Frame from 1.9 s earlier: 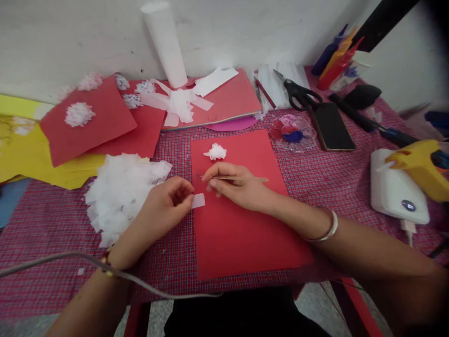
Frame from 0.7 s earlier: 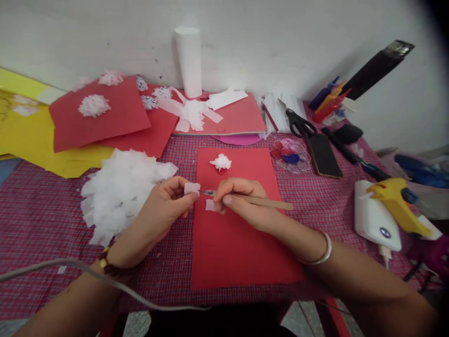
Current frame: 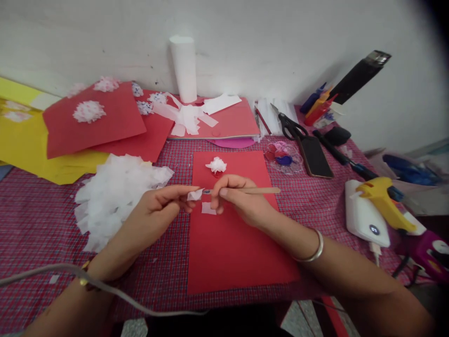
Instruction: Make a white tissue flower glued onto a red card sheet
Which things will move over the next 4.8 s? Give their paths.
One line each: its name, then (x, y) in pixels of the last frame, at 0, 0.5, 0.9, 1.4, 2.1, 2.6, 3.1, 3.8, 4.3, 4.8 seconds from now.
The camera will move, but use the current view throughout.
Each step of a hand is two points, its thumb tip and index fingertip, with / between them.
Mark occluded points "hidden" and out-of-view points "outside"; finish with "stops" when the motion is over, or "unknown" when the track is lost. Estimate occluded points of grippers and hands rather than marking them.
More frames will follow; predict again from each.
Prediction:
wooden pen: (240, 191) (240, 186) (238, 191) (234, 183) (259, 149) (246, 150) (245, 152) (259, 152) (248, 166) (248, 170)
white tissue square: (195, 195) (200, 199) (196, 199) (205, 205) (234, 164) (225, 166) (223, 166) hidden hidden hidden
white tissue square: (208, 208) (208, 208) (208, 208) (208, 208) (208, 208) (208, 208) (208, 208) (209, 205) (211, 207) (201, 187)
left hand: (188, 203)/(201, 192) (194, 201)/(198, 203) (193, 204)/(191, 209) (199, 213)/(210, 212) (221, 172)/(222, 167) (223, 165)/(219, 168) (222, 164)/(219, 167) (210, 209)/(203, 206) (208, 206)/(203, 209) (204, 190)/(195, 192)
right hand: (215, 192)/(213, 197) (217, 188)/(209, 193) (208, 209)/(205, 202) (214, 186)/(209, 197) (242, 148)/(241, 159) (229, 156)/(230, 162) (230, 154)/(230, 161) (240, 149)/(240, 158) (230, 167)/(228, 175) (230, 174)/(224, 179)

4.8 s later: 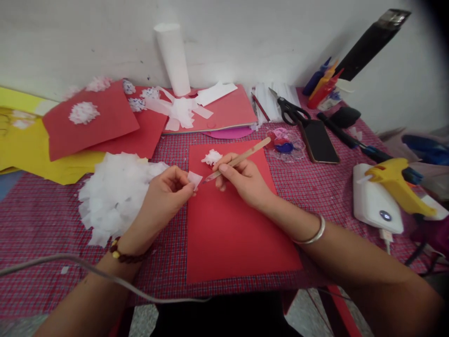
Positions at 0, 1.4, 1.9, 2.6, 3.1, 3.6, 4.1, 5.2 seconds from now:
wooden pen: (239, 159) (235, 162) (230, 163) (242, 136) (229, 147) (248, 136) hidden (233, 163)
white tissue square: (194, 180) (203, 182) (209, 188) (217, 157) (213, 159) hidden hidden hidden
left hand: (197, 183)/(188, 186) (201, 185)/(203, 187) (209, 191)/(202, 196) (212, 159)/(210, 162) (215, 158)/(210, 162) (215, 142)/(211, 156) (120, 211)/(134, 200) (201, 185)/(200, 180)
right hand: (219, 164)/(216, 171) (212, 167)/(213, 177) (216, 170)/(216, 180) (224, 140)/(225, 147) (214, 154)/(214, 161) (230, 137)/(230, 145) (230, 141)/(231, 149) (208, 171)/(205, 176)

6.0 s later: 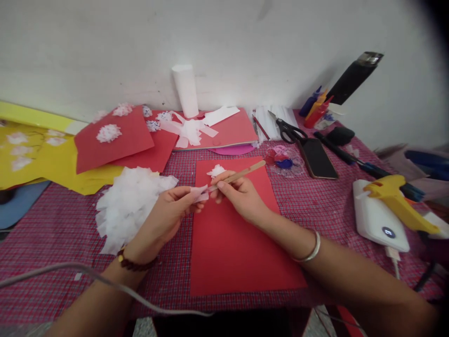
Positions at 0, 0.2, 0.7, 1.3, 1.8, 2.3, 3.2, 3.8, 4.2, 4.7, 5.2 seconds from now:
wooden pen: (235, 176) (235, 177) (233, 176) (237, 179) (230, 177) (253, 155) (247, 156) (247, 154) (258, 154) (258, 156) (253, 163)
white tissue square: (200, 193) (200, 193) (202, 195) (209, 199) (213, 201) (233, 172) (227, 173) hidden hidden hidden hidden
left hand: (204, 191)/(206, 192) (204, 192)/(205, 194) (204, 200)/(208, 191) (206, 202)/(211, 202) (211, 202)/(214, 207) (220, 182)/(228, 173) (223, 170)/(220, 174) (223, 158)/(219, 172) (194, 163)/(195, 166) (169, 209)/(175, 208) (196, 195)/(190, 187)
right hand: (216, 181)/(213, 184) (216, 182)/(212, 185) (219, 179)/(215, 182) (216, 180)/(210, 189) (217, 180)/(219, 190) (241, 154)/(240, 162) (231, 161)/(232, 170) (231, 161)/(232, 169) (240, 155)/(240, 162) (243, 153)/(240, 163) (236, 163)/(232, 167)

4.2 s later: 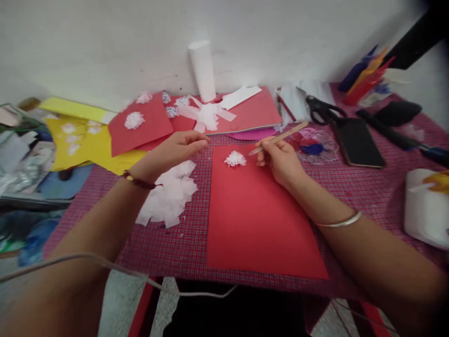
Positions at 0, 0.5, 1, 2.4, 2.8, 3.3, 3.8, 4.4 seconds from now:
wooden pen: (279, 138) (278, 140) (273, 146) (255, 161) (260, 172) (267, 165) (253, 171) (252, 164)
white tissue square: hidden hidden (206, 169) (148, 216) (223, 185) (221, 175) (213, 173) (213, 172)
small stack of white tissue squares: hidden hidden (207, 172) (227, 203) stops
left hand: (208, 148)/(210, 151) (186, 192)/(191, 191) (211, 178)/(205, 171) (166, 209)/(165, 213) (223, 186)/(215, 188) (226, 179)/(219, 183) (216, 180)/(215, 180) (215, 175)/(212, 176)
right hand: (258, 139)/(257, 146) (261, 137)/(258, 148) (253, 147)/(249, 152) (239, 161)/(236, 169) (232, 172)/(230, 170) (242, 162)/(230, 163) (234, 168)/(224, 177) (237, 163)/(231, 167)

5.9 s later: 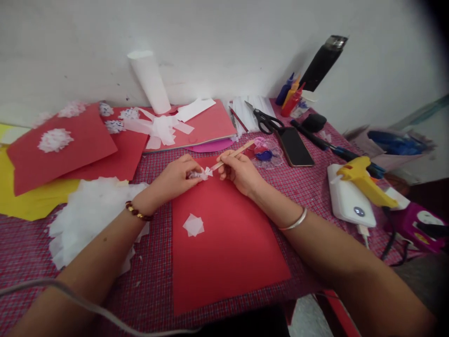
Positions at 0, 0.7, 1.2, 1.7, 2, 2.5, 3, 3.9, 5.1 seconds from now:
wooden pen: (232, 155) (219, 159) (233, 153) (231, 157) (232, 158) (232, 162) (217, 176) (217, 177) (229, 152)
white tissue square: hidden hidden hidden hidden (134, 228) (172, 185) (181, 194) (186, 198) (205, 174)
left hand: (201, 178)/(203, 177) (202, 171)/(197, 176) (199, 167)/(195, 175) (141, 237)/(148, 226) (134, 223)/(138, 224) (177, 188)/(170, 186) (187, 199)/(186, 193) (183, 202)/(189, 202) (199, 173)/(198, 175)
right hand: (219, 156)/(219, 161) (204, 166)/(205, 174) (218, 153)/(220, 160) (213, 157)/(217, 164) (215, 159)/(217, 165) (212, 162)/(210, 168) (197, 180)/(196, 186) (195, 178)/(193, 191) (210, 159)/(213, 165)

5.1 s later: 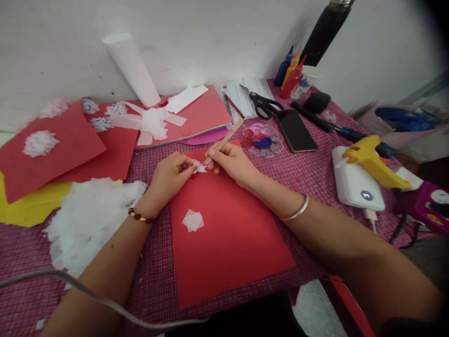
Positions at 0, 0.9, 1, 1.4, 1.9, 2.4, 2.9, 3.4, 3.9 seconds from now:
wooden pen: (224, 142) (231, 137) (230, 138) (233, 140) (232, 140) (233, 141) (230, 144) stops
white tissue square: hidden hidden hidden hidden hidden hidden hidden (41, 269) (135, 222)
left hand: (194, 167)/(194, 169) (192, 159)/(187, 172) (182, 150)/(185, 160) (50, 191)/(56, 184) (106, 276)/(114, 276) (39, 302)/(49, 298) (90, 259)/(93, 252) (50, 280)/(44, 260) (130, 228)/(131, 197)
right hand: (204, 151)/(208, 157) (210, 144)/(211, 150) (215, 142)/(215, 148) (213, 146)/(210, 149) (214, 149)/(210, 151) (216, 152)/(211, 154) (217, 152)/(210, 153) (213, 152)/(211, 152) (207, 151)/(209, 154)

